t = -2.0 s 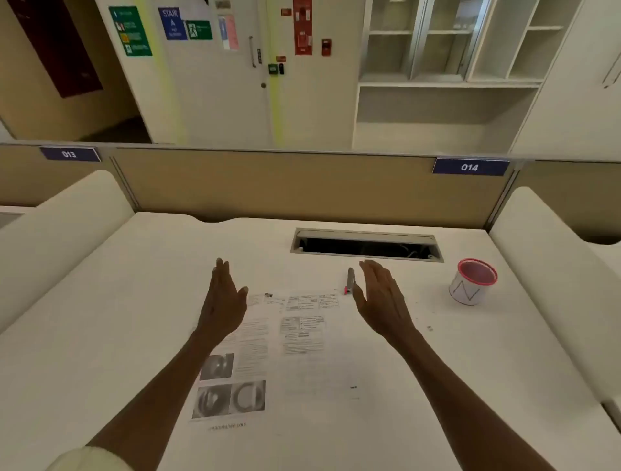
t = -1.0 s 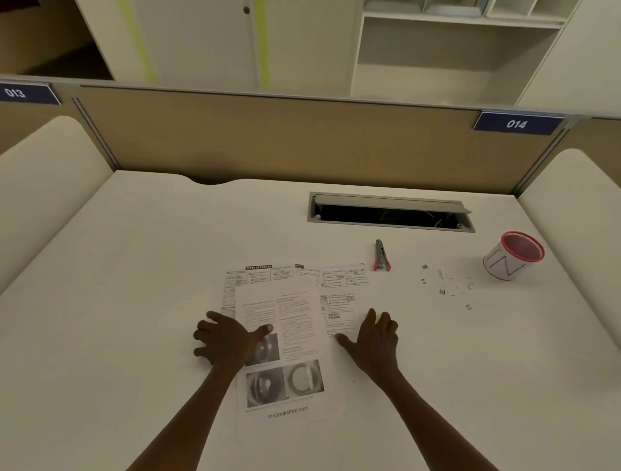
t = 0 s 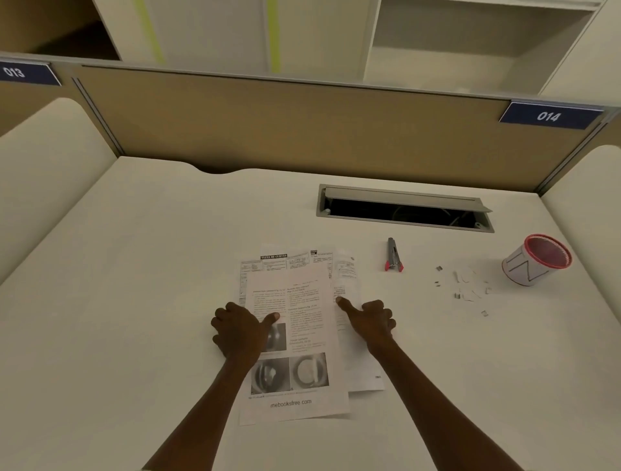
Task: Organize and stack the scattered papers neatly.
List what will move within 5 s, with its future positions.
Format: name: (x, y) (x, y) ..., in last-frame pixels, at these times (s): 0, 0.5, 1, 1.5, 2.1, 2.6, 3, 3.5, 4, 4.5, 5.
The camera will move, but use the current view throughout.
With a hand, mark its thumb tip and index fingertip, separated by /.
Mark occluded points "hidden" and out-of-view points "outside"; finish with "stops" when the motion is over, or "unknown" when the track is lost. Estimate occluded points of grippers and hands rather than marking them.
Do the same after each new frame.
stack of printed papers: (301, 335) (313, 333) (314, 332) (314, 307) (320, 222) (317, 260) (314, 259) (315, 258) (316, 264) (320, 305) (322, 311)
left hand: (276, 313)/(233, 314) (283, 312)/(250, 305) (292, 317)/(268, 313) (289, 305)/(253, 291) (276, 219)/(270, 214) (282, 241)/(268, 231) (278, 233)/(259, 222) (274, 242)/(268, 236) (277, 238)/(272, 239) (275, 241)/(282, 253) (286, 252)/(293, 264)
right hand: (338, 297)/(366, 309) (331, 315)/(367, 300) (320, 324)/(352, 305) (330, 293)/(342, 284) (348, 237)/(355, 222) (338, 252)/(349, 234) (339, 244)/(351, 226) (338, 255)/(349, 239) (343, 252)/(354, 241) (346, 287)/(356, 279) (385, 266)/(394, 266)

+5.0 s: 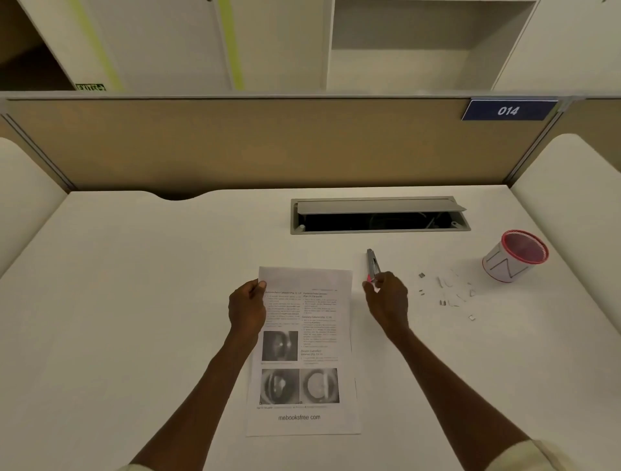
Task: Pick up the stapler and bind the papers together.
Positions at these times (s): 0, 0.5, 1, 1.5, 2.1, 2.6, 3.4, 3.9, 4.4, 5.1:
small grey and pink stapler: (373, 267) (366, 261) (338, 226) (311, 247) (310, 245) (307, 241) (305, 242) (305, 243) (304, 242) (338, 226)
left hand: (260, 283)/(269, 294) (267, 276)/(276, 286) (280, 270)/(287, 275) (289, 265)/(294, 266) (294, 266)/(297, 266) (290, 263)/(293, 264) (288, 263)/(289, 270) (288, 264)/(288, 273) (289, 264)/(292, 270) (274, 263)/(281, 266)
right hand: (366, 283)/(375, 280) (364, 270)/(374, 270) (334, 229)/(336, 224) (304, 251)/(311, 241) (306, 250)/(309, 241) (302, 246)/(304, 237) (298, 246)/(300, 241) (299, 247)/(300, 242) (300, 247)/(300, 242) (333, 226)/(332, 225)

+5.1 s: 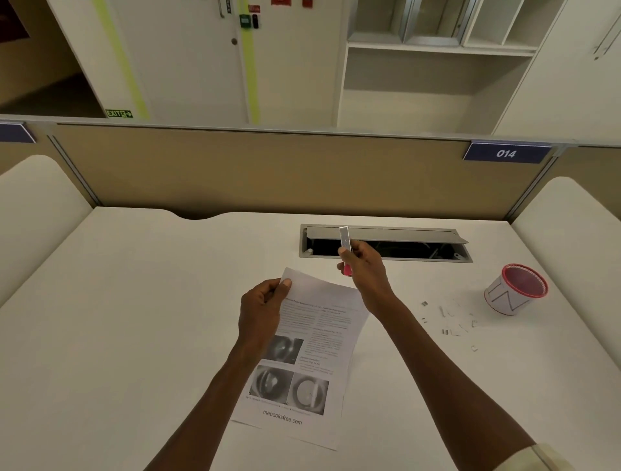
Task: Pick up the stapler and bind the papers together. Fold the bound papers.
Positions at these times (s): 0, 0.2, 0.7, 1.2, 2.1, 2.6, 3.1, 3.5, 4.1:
stack of printed papers: (304, 354) (300, 354) (293, 355) (294, 353) (290, 366) (291, 365) (293, 367) (298, 364) (301, 358)
small grey and pink stapler: (346, 250) (365, 266) (378, 285) (371, 271) (405, 341) stops
left hand: (286, 282)/(291, 284) (278, 283)/(283, 291) (268, 287)/(274, 292) (270, 287)/(275, 293) (249, 281)/(250, 286) (251, 277)/(255, 281) (251, 278)/(251, 284) (248, 279)/(245, 284) (248, 271)/(245, 276)
right hand: (342, 250)/(340, 249) (362, 272)/(362, 276) (373, 300)/(379, 304) (369, 274)/(367, 290) (329, 293)/(328, 291) (334, 291)/(333, 290) (333, 291)/(332, 290) (334, 287)/(333, 287) (337, 283)/(339, 282)

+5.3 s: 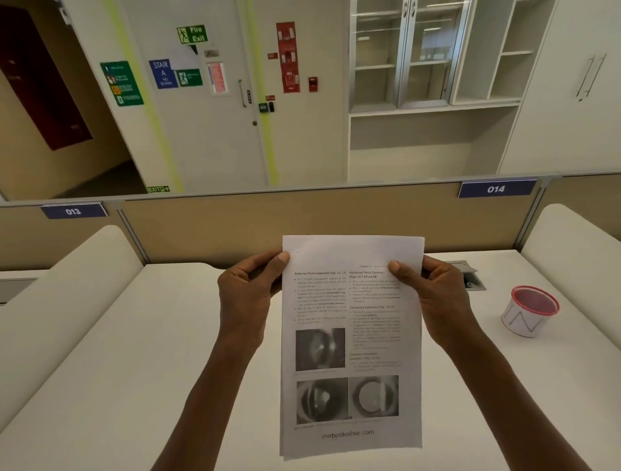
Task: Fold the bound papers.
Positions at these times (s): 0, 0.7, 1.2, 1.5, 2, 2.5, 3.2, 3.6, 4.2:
stack of printed papers: (351, 345) (338, 321) (331, 337) (340, 330) (338, 330) (323, 341) (318, 348) (316, 357) (312, 365)
left hand: (283, 259)/(283, 249) (298, 254)/(298, 243) (315, 257)/(313, 248) (315, 255)/(308, 246) (313, 240)/(315, 235) (304, 237)/(306, 228) (307, 238)/(301, 232) (310, 245)/(311, 243) (317, 255)/(311, 247)
right hand: (395, 267)/(392, 261) (393, 264)/(427, 239) (309, 280)/(320, 248) (334, 257)/(325, 249) (343, 241)/(333, 251) (333, 240)/(322, 243) (329, 235)/(320, 251) (328, 246)/(326, 258) (324, 252)/(319, 264)

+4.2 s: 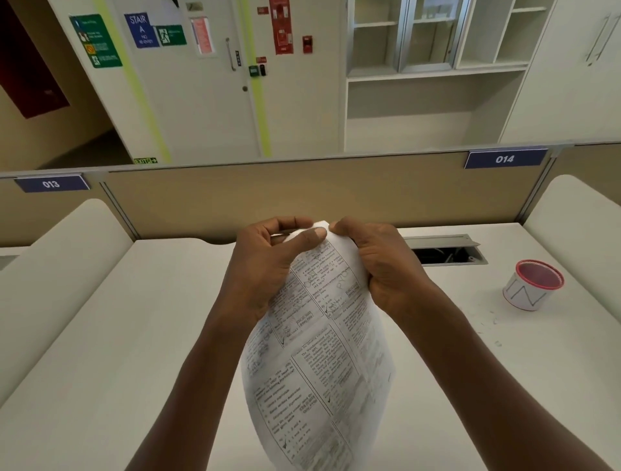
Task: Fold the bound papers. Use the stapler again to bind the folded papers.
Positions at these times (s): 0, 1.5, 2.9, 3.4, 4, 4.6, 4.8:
stack of printed papers: (320, 350) (343, 398) (335, 404) stops
small grey and pink stapler: (397, 304) (397, 304) (322, 328) stops
left hand: (324, 231)/(316, 222) (308, 329)/(305, 327) (309, 332)/(305, 328) (310, 332)/(307, 329) (309, 332)/(301, 323) (313, 331)/(300, 321) (314, 329)/(302, 319)
right hand: (332, 227)/(324, 240) (374, 324)/(386, 317) (315, 324)/(315, 318) (313, 319)/(321, 331) (319, 325)/(321, 323) (314, 320)/(313, 328) (317, 323)/(311, 326)

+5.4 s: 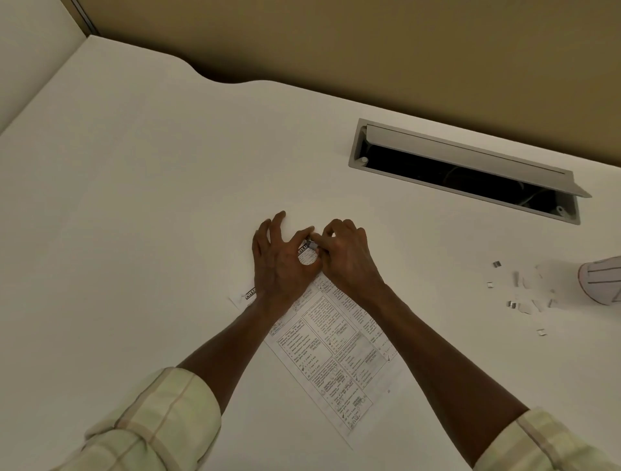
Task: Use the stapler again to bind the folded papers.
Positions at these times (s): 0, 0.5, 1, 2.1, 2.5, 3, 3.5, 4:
stack of printed papers: (322, 340) (323, 340) (321, 342) (334, 335) (347, 324) (343, 317) (295, 310) (287, 313)
small grey and pink stapler: (323, 242) (339, 245) (336, 258) (365, 241) (374, 226) (367, 250) (366, 271) (367, 278)
left hand: (322, 250)/(307, 229) (323, 249)/(301, 223) (316, 248)/(308, 238) (327, 235)/(325, 229) (346, 223)/(344, 219) (351, 223)/(342, 222) (342, 253)/(350, 249) (339, 258)/(346, 255)
right hand: (321, 243)/(313, 238) (339, 247)/(339, 232) (337, 263)/(337, 247) (347, 241)/(359, 238) (355, 232)/(366, 234) (360, 245)/(359, 243) (353, 267)/(355, 255) (355, 278)/(360, 272)

